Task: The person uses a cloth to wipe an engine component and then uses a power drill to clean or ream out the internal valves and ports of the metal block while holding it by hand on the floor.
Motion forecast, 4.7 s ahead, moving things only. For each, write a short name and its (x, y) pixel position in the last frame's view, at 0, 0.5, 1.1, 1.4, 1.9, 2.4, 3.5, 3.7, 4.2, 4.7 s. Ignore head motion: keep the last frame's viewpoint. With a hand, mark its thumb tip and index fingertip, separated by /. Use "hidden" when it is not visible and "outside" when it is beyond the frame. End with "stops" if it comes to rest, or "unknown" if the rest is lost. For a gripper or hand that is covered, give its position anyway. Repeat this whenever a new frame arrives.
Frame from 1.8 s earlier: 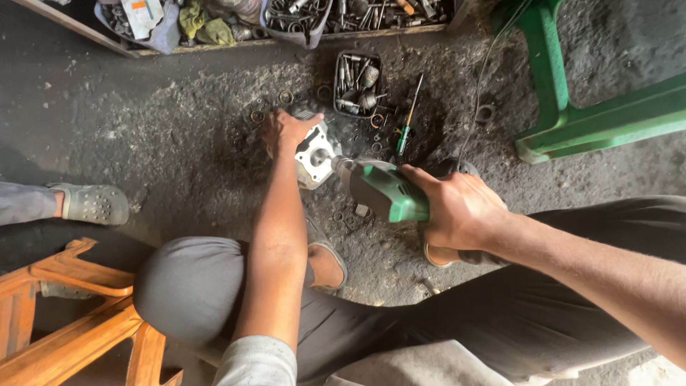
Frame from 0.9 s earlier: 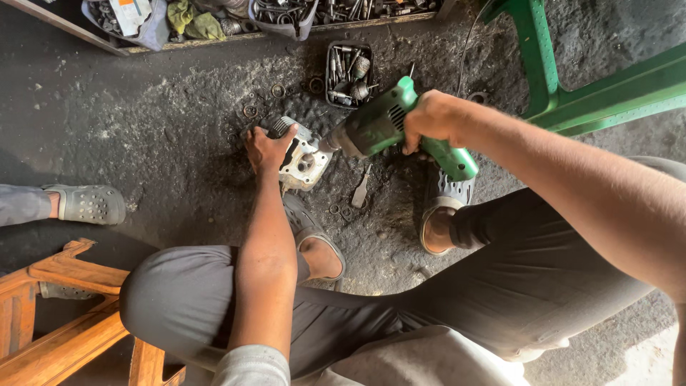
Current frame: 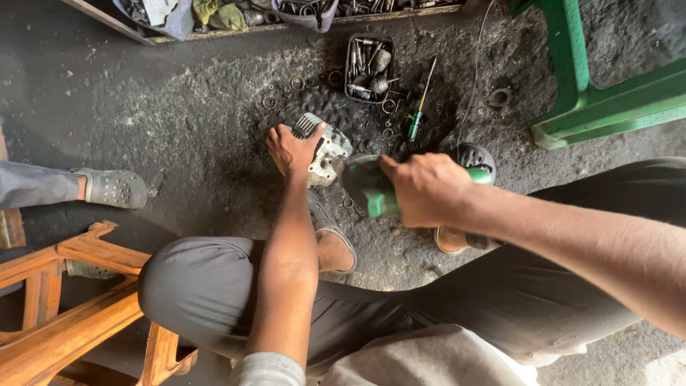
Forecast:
green power drill: (371, 184) (391, 134) (416, 138) (393, 161) (413, 136) (404, 182) (390, 139) (409, 135) (409, 169) (384, 184)
left hand: (323, 127)/(280, 125) (320, 127)/(286, 129) (316, 122)/(284, 127) (310, 120)/(274, 120) (310, 119)/(276, 123) (310, 117)/(279, 123) (310, 108)/(276, 123) (312, 104)/(276, 118) (312, 101)/(271, 108) (316, 99)/(280, 111)
right hand: (419, 198)/(387, 156) (427, 164)/(428, 139) (440, 167)/(439, 159) (440, 179)/(414, 144) (435, 166)/(432, 161) (431, 181)/(395, 179) (434, 169)/(418, 137) (448, 166)/(455, 143) (433, 159)/(409, 148) (426, 192)/(398, 155)

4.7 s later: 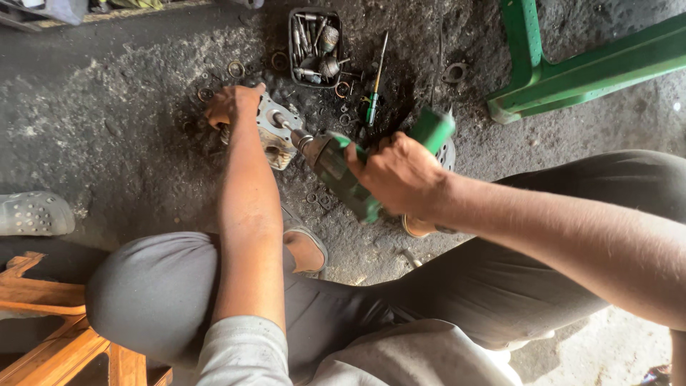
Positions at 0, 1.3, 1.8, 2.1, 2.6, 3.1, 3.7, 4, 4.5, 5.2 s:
green power drill: (345, 174) (378, 96) (357, 164) (369, 170) (369, 162) (383, 201) (382, 148) (375, 154) (363, 141) (358, 124)
silver finned engine cylinder head: (271, 131) (281, 127) (270, 128) (270, 127) (269, 127) (301, 147) (294, 137) (292, 127) (280, 131) (283, 133)
left hand: (264, 86)/(225, 103) (298, 97)/(239, 72) (281, 93)/(224, 74) (274, 92)/(223, 79) (279, 94)/(235, 79) (325, 127)/(328, 118) (264, 147)/(270, 155) (265, 120)/(263, 127) (271, 107)/(263, 120) (292, 110)/(280, 127)
right hand: (389, 177)/(356, 142) (408, 118)/(402, 115) (406, 168)/(367, 141) (402, 171)/(364, 165) (404, 162)/(358, 161) (416, 232)/(410, 173) (403, 191)/(397, 155) (405, 193)/(393, 160) (392, 182)/(376, 150) (398, 150)/(375, 103)

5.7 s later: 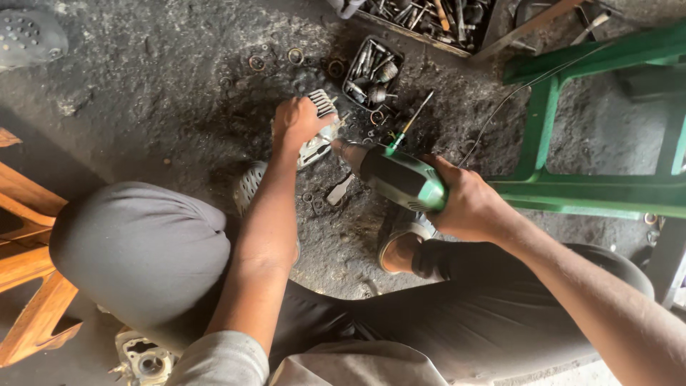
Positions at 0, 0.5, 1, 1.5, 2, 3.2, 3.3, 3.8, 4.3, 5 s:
green power drill: (401, 179) (383, 197) (393, 173) (412, 167) (403, 185) (398, 158) (406, 155) (411, 158) (393, 152) (394, 186)
left hand: (334, 118)/(314, 113) (330, 113)/(314, 119) (333, 114)/(311, 118) (330, 111)/(308, 120) (332, 106)/(310, 112) (326, 100)/(308, 110) (327, 98)/(308, 106) (316, 95)/(302, 106) (320, 93)/(302, 103) (310, 81)/(293, 96)
right hand: (432, 216)/(420, 157) (412, 235)/(404, 166) (427, 211)/(411, 155) (428, 215)/(424, 170) (427, 231)/(425, 182) (426, 206)/(423, 160) (426, 204)/(426, 158) (427, 202)/(434, 161) (424, 198)/(418, 142) (424, 195)/(380, 184)

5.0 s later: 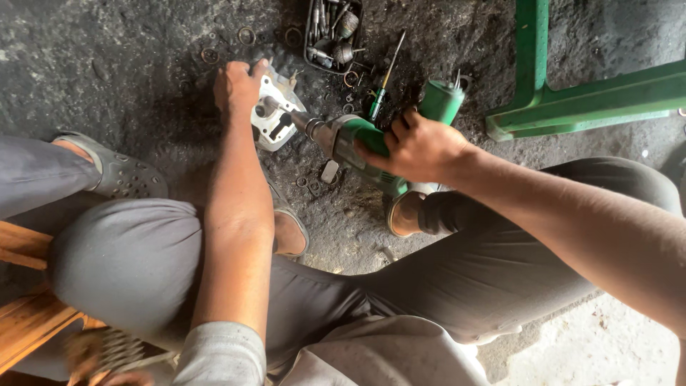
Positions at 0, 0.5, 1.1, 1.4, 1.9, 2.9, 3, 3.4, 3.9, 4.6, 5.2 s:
green power drill: (367, 148) (363, 144) (361, 137) (365, 141) (364, 151) (362, 97) (367, 84) (356, 121) (371, 98) (367, 146) (364, 145)
left hand: (265, 61)/(253, 83) (253, 53)/(244, 73) (254, 47)/(238, 63) (257, 46)/(241, 59) (263, 36)/(258, 49) (285, 66)/(264, 85) (285, 69)/(263, 88) (287, 65)/(263, 78) (281, 62)/(257, 80) (267, 51)/(247, 74) (263, 41)/(246, 62)
right hand: (401, 150)/(352, 150) (389, 166)/(354, 154) (392, 165)/(353, 148) (392, 163)/(352, 149) (405, 173)/(357, 151) (397, 140)/(395, 105) (394, 127)/(389, 114) (406, 159)/(373, 105) (399, 140)/(398, 129) (403, 156)/(359, 153) (391, 168)/(353, 152)

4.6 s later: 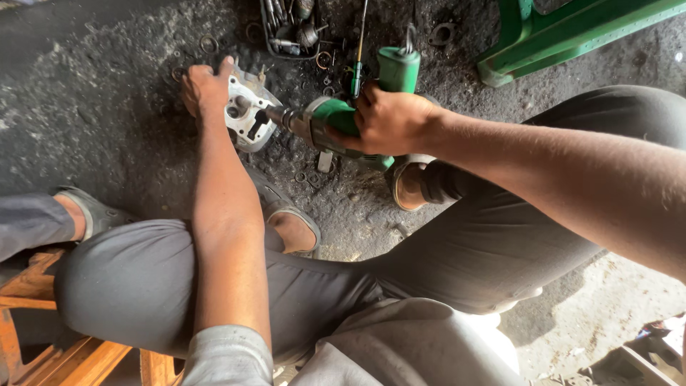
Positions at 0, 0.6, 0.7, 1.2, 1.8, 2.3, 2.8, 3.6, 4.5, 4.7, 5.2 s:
green power drill: (338, 127) (334, 126) (331, 125) (335, 123) (327, 140) (326, 141) (315, 164) (313, 67) (304, 74) (316, 73) (293, 101)
silver finned engine cylinder head: (248, 108) (246, 104) (247, 104) (246, 106) (251, 107) (252, 104) (258, 105) (249, 118) (243, 122) stops
left hand: (229, 60)/(217, 87) (223, 51)/(213, 76) (223, 51)/(213, 77) (220, 51)/(206, 68) (222, 49)/(203, 63) (223, 46)/(207, 60) (233, 45)/(221, 59) (233, 68)/(218, 96) (226, 71)/(207, 102) (226, 70)/(209, 101) (221, 67)/(208, 95)
right hand: (377, 127)/(331, 136) (368, 142)/(325, 136) (374, 136)/(324, 135) (374, 133)/(326, 131) (371, 161)/(315, 144) (353, 161)/(305, 142) (345, 189)/(307, 148) (336, 99)/(331, 64) (353, 108)/(357, 86) (356, 107)/(355, 84) (348, 113)/(319, 81)

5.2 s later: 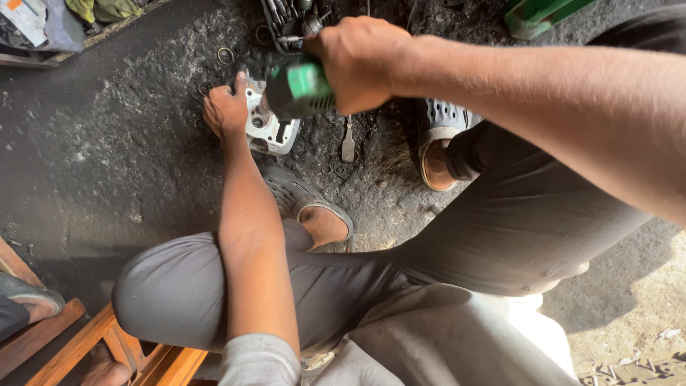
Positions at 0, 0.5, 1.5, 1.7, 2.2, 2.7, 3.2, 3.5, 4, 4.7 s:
green power drill: (300, 89) (328, 85) (334, 110) (335, 110) (327, 149) (312, 77) (325, 54) (336, 38) (369, 144) (413, 144)
silver finned engine cylinder head: (268, 121) (267, 120) (268, 114) (270, 113) (286, 109) (280, 116) (278, 113) (280, 107) (279, 118) (310, 121)
left hand: (242, 74)/(235, 104) (239, 76)/(234, 97) (238, 70)/(227, 92) (240, 68)/(232, 85) (269, 61)/(260, 75) (270, 72)/(256, 90) (271, 73)/(253, 93) (269, 69)/(257, 90) (267, 79)/(256, 102) (325, 91)/(317, 95)
right hand: (356, 90)/(323, 63) (375, 89)/(343, 36) (373, 103)/(332, 113) (380, 101)/(337, 117) (362, 174)/(318, 141) (366, 97)/(359, 76) (365, 80)/(370, 47) (367, 67)/(366, 61) (419, 143)/(360, 144) (460, 178)/(394, 146)

